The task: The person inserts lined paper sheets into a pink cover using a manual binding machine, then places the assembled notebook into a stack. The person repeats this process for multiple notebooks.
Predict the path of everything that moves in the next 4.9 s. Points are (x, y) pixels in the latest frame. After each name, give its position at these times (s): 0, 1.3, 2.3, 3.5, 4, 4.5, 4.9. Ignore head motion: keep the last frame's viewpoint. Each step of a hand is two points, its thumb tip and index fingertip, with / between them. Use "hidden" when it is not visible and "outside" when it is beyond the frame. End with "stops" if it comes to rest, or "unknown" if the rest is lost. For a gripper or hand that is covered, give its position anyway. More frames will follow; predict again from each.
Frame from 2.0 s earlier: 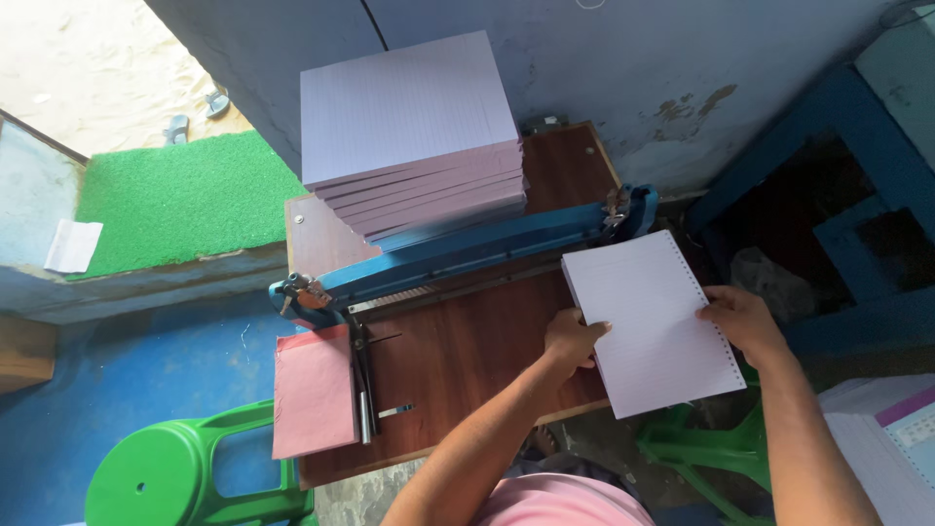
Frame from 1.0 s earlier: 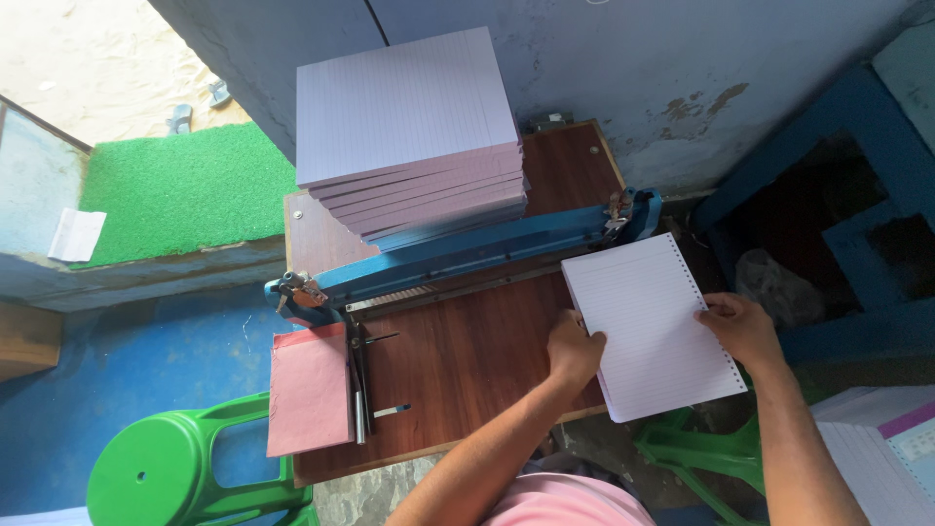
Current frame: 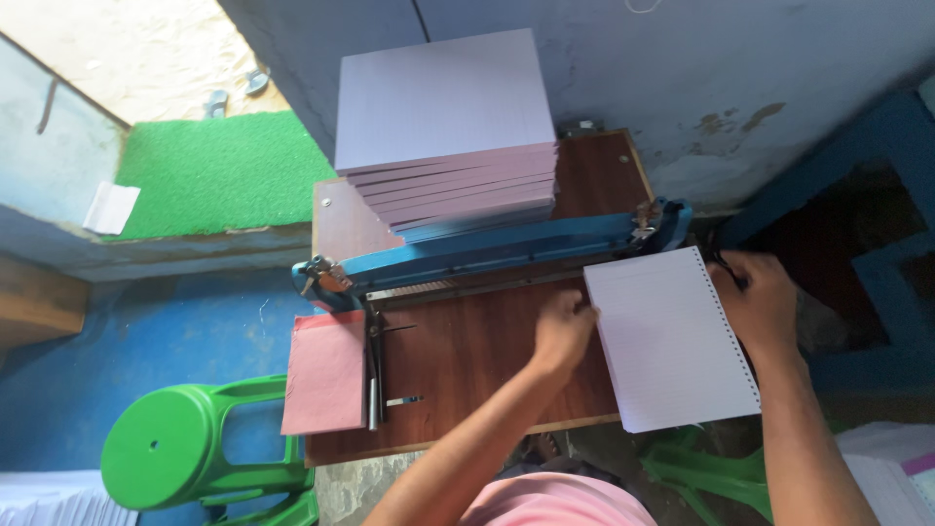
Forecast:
bundle of lined paper sheets: (443, 98) (454, 92) (452, 91) (489, 255) (489, 311) stops
left hand: (596, 309)/(579, 294) (458, 147)/(455, 131) (451, 141)/(459, 129) (365, 256)/(363, 241) (408, 323)/(405, 319) stops
right hand: (712, 270)/(723, 262) (527, 138)/(527, 131) (529, 153)/(532, 117) (602, 242)/(601, 229) (559, 308)/(555, 298) (570, 302)/(559, 291) (568, 299)/(559, 296)

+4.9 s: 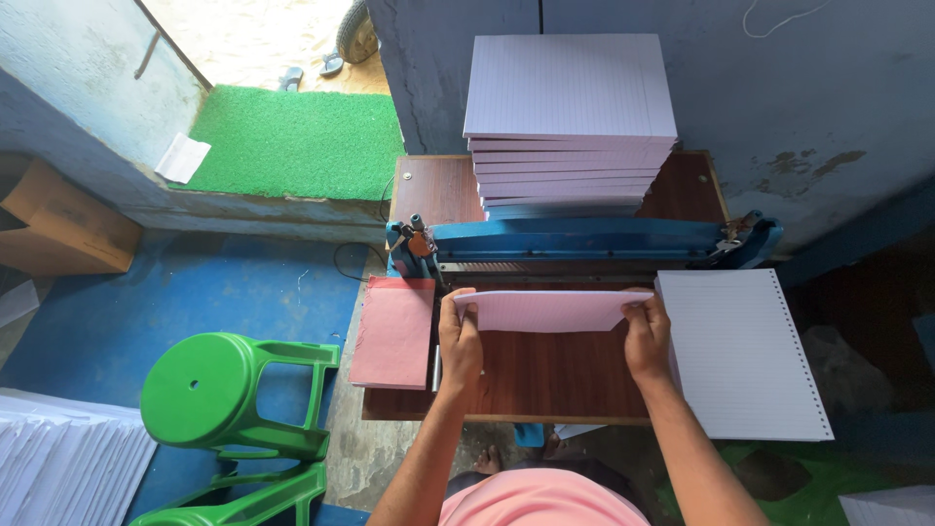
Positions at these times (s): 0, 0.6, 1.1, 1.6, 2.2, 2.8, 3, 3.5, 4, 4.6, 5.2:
bundle of lined paper sheets: (549, 308) (550, 309) (549, 315) (546, 315) (544, 320) (526, 315) stops
left hand: (469, 306)/(476, 295) (469, 306)/(476, 302) (466, 310)/(470, 301) (459, 334)/(473, 313) (466, 348)/(482, 331) (517, 375)/(517, 370) (512, 363)/(514, 363) (498, 351)/(494, 356) stops
right hand: (630, 305)/(620, 300) (643, 306)/(641, 299) (647, 306)/(640, 306) (635, 325)/(628, 318) (617, 338)/(613, 335) (598, 331)/(594, 326) (598, 331)/(594, 325) (598, 329)/(593, 326) (578, 325)/(597, 324) (577, 324)/(596, 323) (582, 334)/(596, 327)

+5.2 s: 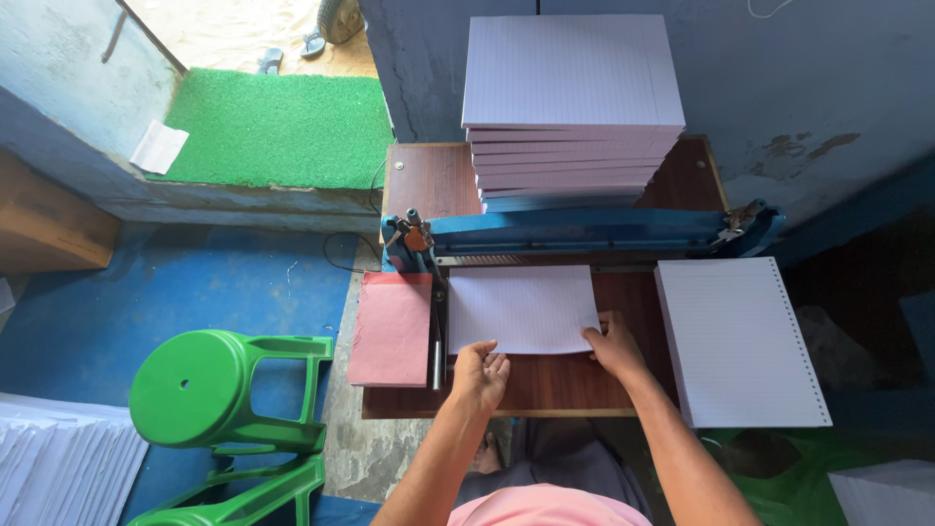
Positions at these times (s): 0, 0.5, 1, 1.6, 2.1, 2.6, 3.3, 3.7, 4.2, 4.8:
bundle of lined paper sheets: (522, 310) (522, 309) (522, 310) (522, 312) (528, 317) (554, 308) (635, 310) (712, 352) (722, 351) (722, 350)
left hand: (492, 343)/(494, 345) (491, 341)/(493, 344) (493, 345)/(493, 348) (509, 366)/(512, 361) (531, 378)/(543, 343) (546, 333)/(556, 317) (587, 298)/(593, 291) (661, 342)/(652, 337) (662, 339)/(654, 330) (670, 327)/(625, 311)
right hand: (581, 325)/(595, 317) (588, 329)/(598, 315) (589, 326)/(597, 312) (588, 330)/(592, 310) (597, 352)/(594, 337) (640, 319)/(617, 324) (690, 327)/(687, 313) (764, 363)/(770, 353) (766, 353)/(777, 339) (774, 332)/(783, 334)

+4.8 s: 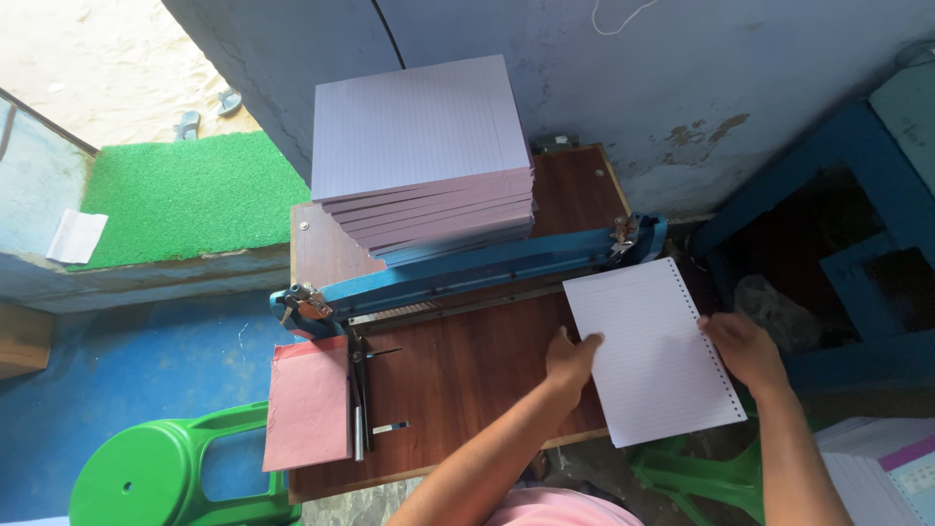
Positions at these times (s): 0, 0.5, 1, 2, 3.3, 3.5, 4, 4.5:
bundle of lined paper sheets: (653, 351) (656, 352) (657, 350) (574, 380) stops
bundle of lined paper sheets: (418, 126) (418, 126) (418, 126) (418, 126) (419, 120) (417, 118) (422, 139) (431, 157)
left hand: (601, 337)/(561, 326) (623, 327)/(604, 325) (621, 326)/(602, 328) (402, 195)/(396, 181) (402, 189)/(391, 162) (425, 179)/(416, 151) (421, 188)/(427, 176) (379, 207)/(377, 193)
right hand: (701, 322)/(713, 320) (704, 288)/(693, 315) (699, 290)/(692, 308) (501, 181)/(497, 154) (504, 150)/(507, 145) (496, 136)/(500, 138) (512, 197)/(515, 169) (547, 184)/(534, 170)

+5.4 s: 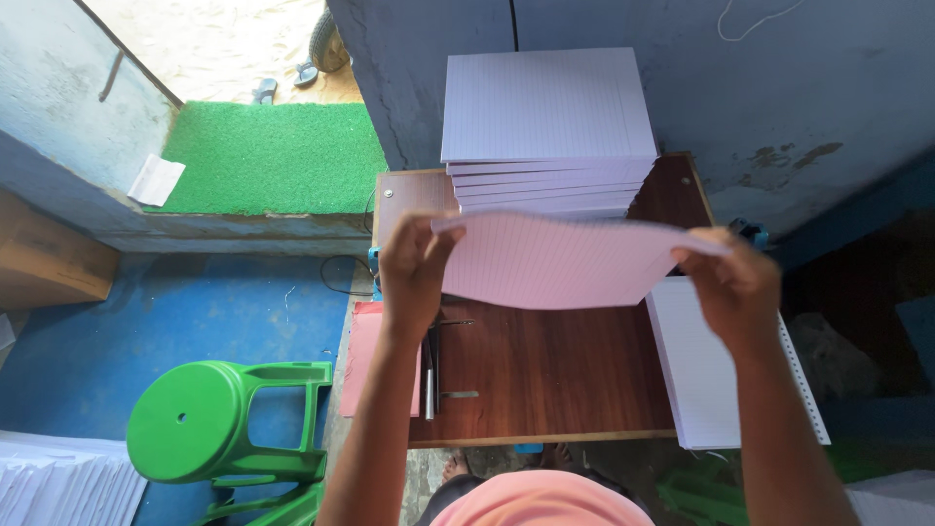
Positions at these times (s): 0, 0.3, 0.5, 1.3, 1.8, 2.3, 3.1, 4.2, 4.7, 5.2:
bundle of lined paper sheets: (562, 262) (543, 296) (539, 312) (541, 313) (541, 307) (539, 303) (539, 311) (540, 342) (537, 353) (538, 339)
left hand: (455, 231)/(452, 224) (456, 291)/(451, 286) (461, 309)/(458, 306) (462, 313)/(464, 303) (460, 306)/(465, 300) (455, 305)/(461, 297) (454, 312)/(455, 300) (465, 372)/(474, 361) (463, 408)/(481, 390) (467, 385)/(481, 364)
right hand: (680, 254)/(682, 243) (629, 303)/(626, 292) (617, 315)/(614, 303) (621, 313)/(612, 308) (619, 306)/(610, 301) (628, 293)/(626, 287) (630, 311)/(627, 297) (624, 363)/(618, 360) (615, 375)/(613, 380) (619, 366)/(621, 354)

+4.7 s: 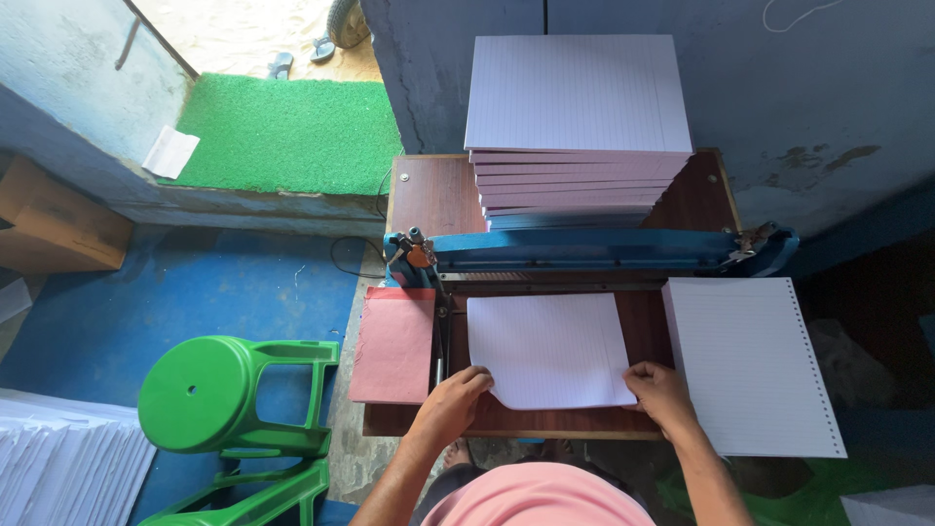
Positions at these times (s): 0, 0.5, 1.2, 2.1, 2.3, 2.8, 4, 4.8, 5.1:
bundle of lined paper sheets: (548, 349) (550, 334) (528, 327) stops
left hand: (471, 400)/(490, 383) (475, 376)/(491, 357) (527, 393)/(524, 390) (511, 358)/(512, 374) (509, 356)/(512, 370) stops
right hand: (624, 373)/(623, 378) (630, 365)/(632, 353) (605, 350)/(603, 339) (598, 333)/(592, 327) (591, 332)/(587, 330) (588, 327)/(601, 323) stops

